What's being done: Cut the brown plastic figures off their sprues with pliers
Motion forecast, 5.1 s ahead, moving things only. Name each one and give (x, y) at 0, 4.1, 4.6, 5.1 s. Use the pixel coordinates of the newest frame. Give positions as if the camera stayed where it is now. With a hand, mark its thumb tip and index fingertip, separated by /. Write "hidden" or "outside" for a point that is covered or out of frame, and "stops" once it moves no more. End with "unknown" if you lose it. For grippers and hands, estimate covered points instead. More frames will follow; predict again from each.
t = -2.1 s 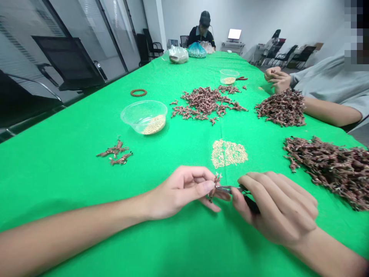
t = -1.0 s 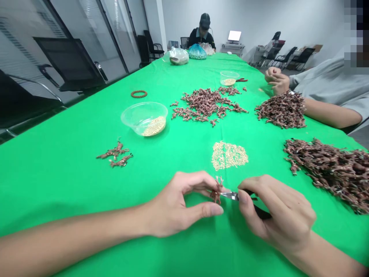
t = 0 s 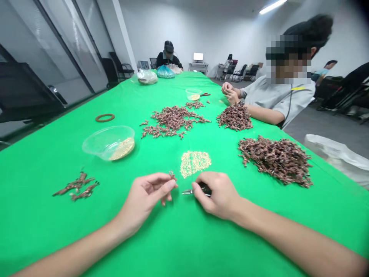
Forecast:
small black-handled cutting pliers: (194, 192) (193, 194) (194, 196) (194, 201)
right hand: (194, 187)/(196, 191) (194, 191)/(196, 192) (195, 193)/(195, 194) (195, 196)/(196, 199)

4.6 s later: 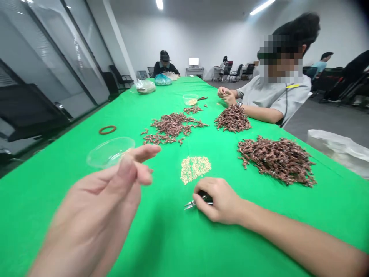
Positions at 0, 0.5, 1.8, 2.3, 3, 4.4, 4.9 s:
small black-handled cutting pliers: (195, 202) (196, 207) (193, 186) (191, 187) (188, 199) (192, 202) (192, 202)
brown plastic figure on a sprue: hidden hidden (140, 209) (141, 212) (149, 216) (175, 218) (177, 218)
left hand: (127, 162)/(145, 178) (105, 173)/(109, 180) (143, 211)/(148, 209) (146, 213)/(153, 209) (153, 217)/(151, 206) (178, 209)/(180, 205) (177, 211)/(182, 202)
right hand: (195, 199)/(196, 200) (196, 202)/(197, 205) (194, 184)/(200, 185) (192, 183)/(201, 188) (188, 193)/(197, 204) (190, 192)/(200, 209) (189, 193)/(199, 211)

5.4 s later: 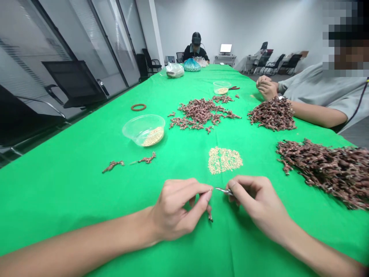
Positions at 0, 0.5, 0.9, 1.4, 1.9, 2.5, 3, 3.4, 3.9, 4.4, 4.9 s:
small black-handled cutting pliers: (228, 192) (227, 195) (228, 190) (229, 182) (229, 184) (229, 186) (230, 187) (230, 195) (232, 191) (228, 192) (227, 192)
brown plastic figure on a sprue: (209, 211) (210, 214) (210, 206) (208, 181) (211, 188) (212, 192) (211, 188) stops
left hand: (208, 198)/(219, 193) (209, 202)/(220, 196) (210, 198)/(217, 192) (210, 185)/(206, 171) (210, 194)/(212, 194) (216, 202)/(212, 195) (213, 205)/(208, 197) (211, 209)/(201, 198) (212, 206)/(203, 195) (212, 209)/(205, 195) (212, 209)/(204, 195)
right hand: (227, 183)/(232, 203) (229, 187)/(230, 201) (230, 182)/(239, 200) (231, 175)/(238, 191) (231, 177)/(238, 193) (232, 180)/(238, 195) (235, 181)/(236, 194) (234, 188)/(232, 196) (237, 184)/(235, 195) (232, 185)/(232, 193) (231, 185)/(230, 193)

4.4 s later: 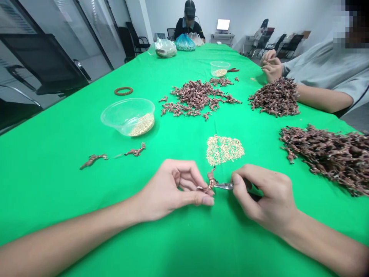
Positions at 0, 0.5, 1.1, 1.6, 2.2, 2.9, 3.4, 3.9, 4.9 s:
small black-handled cutting pliers: (230, 186) (229, 187) (225, 188) (224, 189) (223, 191) (224, 192) stops
left hand: (212, 208)/(203, 192) (212, 208)/(203, 192) (217, 208)/(206, 195) (218, 210)/(205, 197) (216, 208)/(206, 201) (213, 206)/(203, 206) (214, 206)/(203, 206) (212, 205)/(201, 205) (212, 207)/(204, 205)
right hand: (235, 178)/(234, 187) (233, 178)/(233, 187) (229, 181)/(232, 192) (229, 182)/(233, 193) (228, 184)/(231, 192) (229, 186)/(229, 190) (228, 187)/(228, 191) (227, 189)/(234, 197) (226, 190)/(237, 200)

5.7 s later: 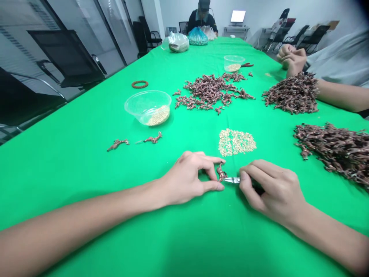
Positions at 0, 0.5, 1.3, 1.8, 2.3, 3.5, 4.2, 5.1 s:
small black-handled cutting pliers: (236, 180) (235, 180) (234, 181) (238, 176) (257, 152) (255, 154) (254, 152) (254, 156)
brown plastic figure on a sprue: (221, 173) (220, 174) (221, 173) (222, 174) (214, 165) (214, 172) (216, 173) (216, 168)
left hand: (224, 190)/(218, 187) (224, 190)/(217, 187) (224, 190)/(217, 187) (228, 194)/(231, 169) (221, 175)/(223, 169) (221, 179)/(222, 176) (222, 180)/(223, 177) (220, 178)/(221, 173)
right hand: (243, 174)/(243, 179) (241, 176)/(241, 180) (237, 178)/(251, 190) (244, 172)/(251, 186) (262, 150)/(265, 156) (259, 150)/(266, 157) (258, 149)/(269, 158) (258, 151)/(265, 159)

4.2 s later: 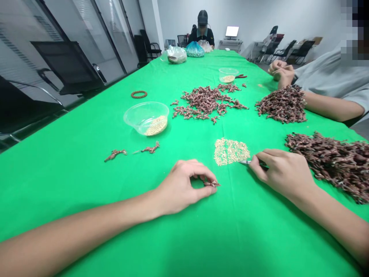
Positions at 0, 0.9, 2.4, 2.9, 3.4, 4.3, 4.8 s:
small black-handled cutting pliers: (248, 162) (248, 165) (238, 199) (240, 198) (239, 200) (241, 189) (238, 181)
brown plastic figure on a sprue: (212, 184) (212, 178) (201, 204) (197, 204) (198, 205) (203, 181) (216, 176)
left hand: (218, 191)/(219, 188) (216, 188)/(217, 184) (228, 201)/(232, 198) (228, 200)/(229, 197) (228, 203)/(229, 201) (223, 198)/(225, 180) (226, 186)/(224, 179)
right hand: (252, 159)/(263, 168) (252, 161)/(259, 169) (237, 193)/(243, 213) (240, 188)/(243, 209) (239, 189)/(250, 211) (242, 184)/(250, 205) (242, 176)/(247, 196)

